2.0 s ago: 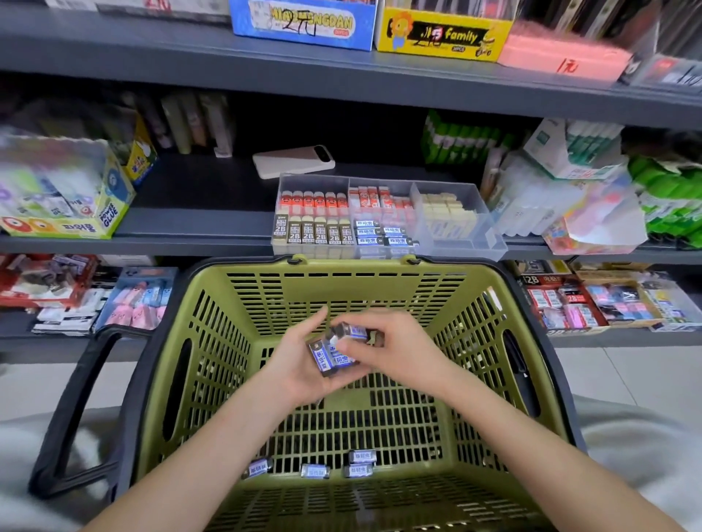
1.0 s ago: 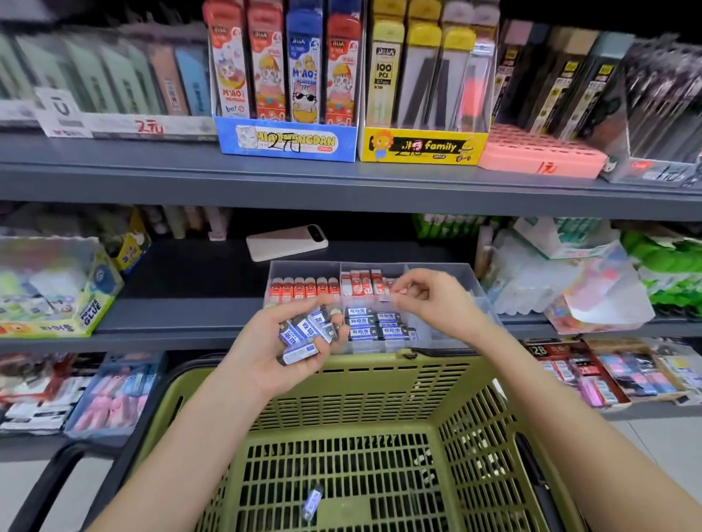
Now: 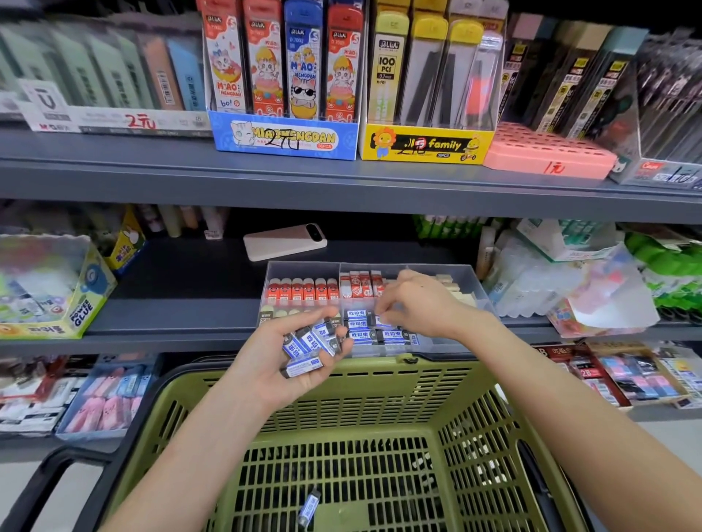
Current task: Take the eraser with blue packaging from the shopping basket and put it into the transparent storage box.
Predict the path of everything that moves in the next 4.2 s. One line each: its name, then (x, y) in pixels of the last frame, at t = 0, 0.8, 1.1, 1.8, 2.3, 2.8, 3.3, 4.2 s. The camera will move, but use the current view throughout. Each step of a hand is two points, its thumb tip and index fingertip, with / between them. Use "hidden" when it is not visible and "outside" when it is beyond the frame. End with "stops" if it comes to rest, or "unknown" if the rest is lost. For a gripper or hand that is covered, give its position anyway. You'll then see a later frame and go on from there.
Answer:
blue-wrapped eraser: (326, 333) (331, 327) (339, 326) (393, 313) stops
blue-wrapped eraser: (311, 341) (317, 332) (326, 336) (308, 320) (309, 321) (322, 322) (333, 323) (415, 339)
blue-wrapped eraser: hidden hidden hidden (316, 335) (315, 337) (329, 338) (339, 344) (343, 347)
blue-wrapped eraser: (296, 349) (301, 342) (315, 346) (288, 338) (289, 339) (301, 338) (313, 341) (318, 344)
blue-wrapped eraser: (303, 366) (309, 360) (325, 365) (297, 359) (299, 360) (311, 361) (321, 364) (324, 368)
left hand: (331, 318)/(347, 316) (332, 308)/(351, 311) (342, 303)/(357, 313) (312, 297)/(334, 305) (316, 304)/(339, 311) (331, 309)/(350, 310) (343, 312)/(358, 313) (354, 319)/(369, 325)
right hand: (380, 311)/(375, 314) (381, 310)/(379, 315) (333, 330)/(334, 309) (391, 306)/(401, 302) (385, 298)/(381, 302) (380, 302)/(388, 304) (372, 297)/(368, 300) (403, 319)/(401, 315)

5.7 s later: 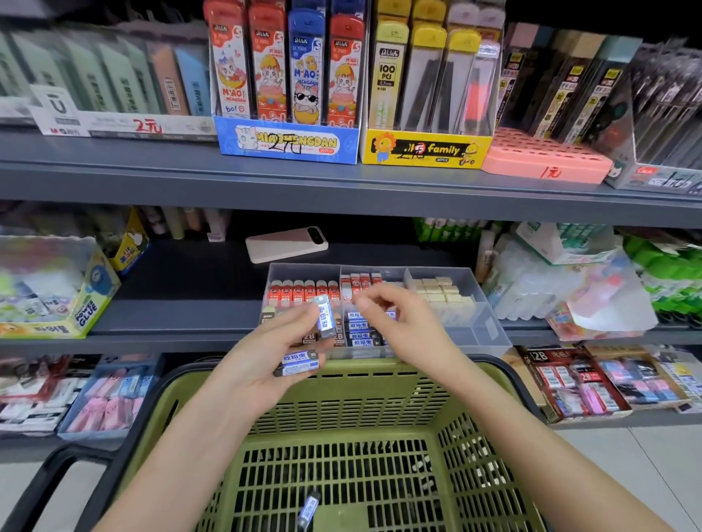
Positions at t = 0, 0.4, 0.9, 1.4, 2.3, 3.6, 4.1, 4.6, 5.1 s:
blue-wrapped eraser: (325, 317) (343, 332) (360, 325) hidden hidden hidden hidden hidden hidden
blue-wrapped eraser: (297, 363) (313, 363) (304, 338) (328, 321) (383, 325) hidden hidden hidden hidden
blue-wrapped eraser: (308, 510) (308, 510) (308, 510) (308, 510) (308, 510) (308, 510) (307, 512) (307, 515) outside
blue-wrapped eraser: hidden hidden hidden hidden hidden outside (330, 489) (256, 465) (162, 462)
blue-wrapped eraser: hidden hidden hidden hidden hidden outside (317, 502) (245, 466) (147, 470)
blue-wrapped eraser: hidden hidden hidden hidden hidden outside (322, 524) (231, 475) (132, 485)
left hand: (322, 309)/(331, 306) (349, 324)/(356, 327) (319, 333)/(332, 324) (322, 307)/(331, 318) (304, 359)/(303, 339) outside (313, 464)/(339, 490) (271, 430)/(264, 446) (160, 434)/(188, 421)
right hand: (358, 300)/(348, 301) (346, 314)/(335, 310) (364, 316)/(367, 311) (347, 315)/(344, 306) (367, 315)/(368, 320) outside (312, 502)/(320, 500) (310, 501)/(309, 471) outside

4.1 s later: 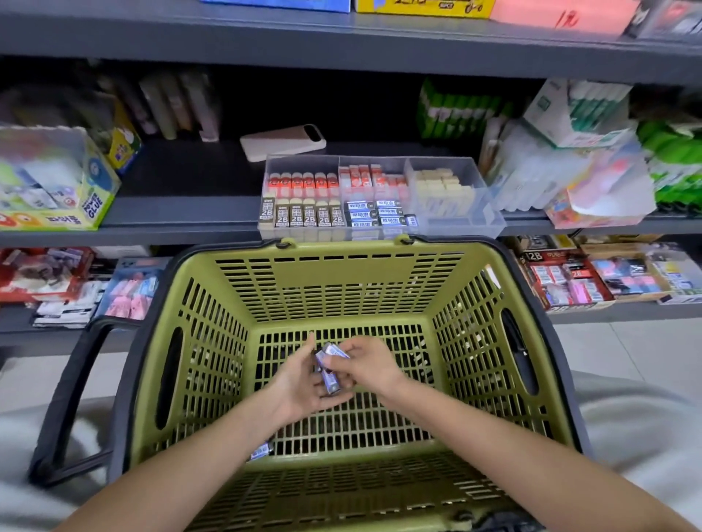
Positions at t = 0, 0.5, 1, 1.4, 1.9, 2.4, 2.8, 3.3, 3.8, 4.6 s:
blue-wrapped eraser: (317, 376) (316, 377) (275, 434) (269, 437) (307, 338) (367, 253) (409, 184) (374, 181) (358, 198) (355, 183)
blue-wrapped eraser: (259, 451) (259, 451) (259, 451) (251, 446) (282, 343) (313, 276) (315, 229) (301, 215) (299, 213) (399, 159)
blue-wrapped eraser: (336, 353) (270, 327) (186, 308) (196, 309) hidden hidden hidden hidden hidden hidden
blue-wrapped eraser: (325, 362) (259, 327) (174, 313) (185, 314) hidden hidden hidden hidden hidden hidden
blue-wrapped eraser: (330, 381) (248, 334) (163, 323) (174, 322) (225, 308) (274, 295) (280, 252) (275, 242) (271, 243) (310, 229)
left hand: (320, 338)/(344, 357) (280, 300)/(275, 313) (180, 280)/(204, 281) (190, 280)/(210, 284) (273, 316)/(276, 335) (316, 271)/(312, 273) (315, 225)/(312, 228) (299, 214)/(299, 216) (294, 213)/(293, 214) (331, 183)/(338, 205)
right hand: (321, 361)/(328, 362) (319, 366)/(317, 346) (269, 452)/(269, 440) (261, 449)/(257, 431) (287, 356)/(284, 349) (342, 269)/(354, 256) (383, 198)/(402, 197) (377, 179)/(386, 169) (361, 189)/(370, 198) (405, 159)/(410, 148)

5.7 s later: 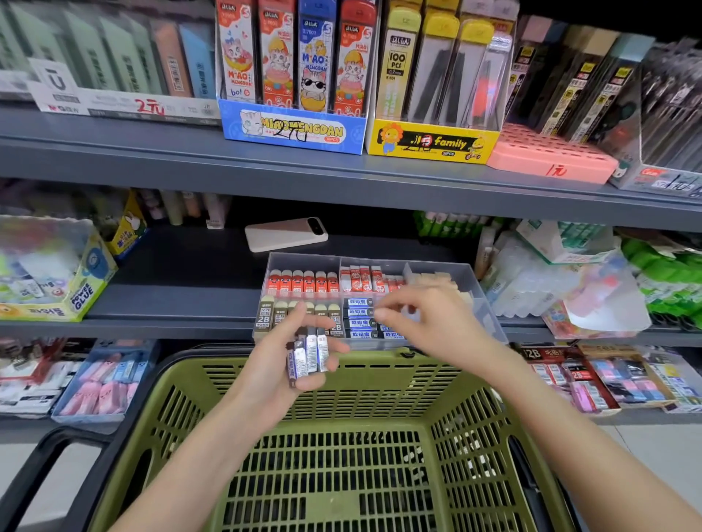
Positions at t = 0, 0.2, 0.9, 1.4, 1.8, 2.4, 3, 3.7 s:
blue-wrapped eraser: (322, 352) (337, 358) (386, 312) (387, 309) hidden hidden hidden hidden
blue-wrapped eraser: (311, 354) (326, 357) (317, 356) (332, 353) (349, 333) (393, 307) (390, 306) hidden
blue-wrapped eraser: (299, 361) (313, 365) (300, 370) (296, 377) (297, 369) (319, 362) (331, 332) (421, 289)
left hand: (309, 305)/(338, 327) (330, 304)/(355, 327) (326, 336)/(344, 337) (341, 337)/(348, 334) (339, 325)/(344, 319) (325, 360)/(341, 329) (349, 335)/(336, 316) (405, 342)/(394, 309)
right hand: (371, 304)/(370, 304) (330, 338)/(324, 320) (376, 316)/(375, 302) (389, 305)/(388, 312) (377, 304)/(373, 314) (409, 300)/(399, 306) (361, 323)/(357, 316) (430, 290)/(431, 282)

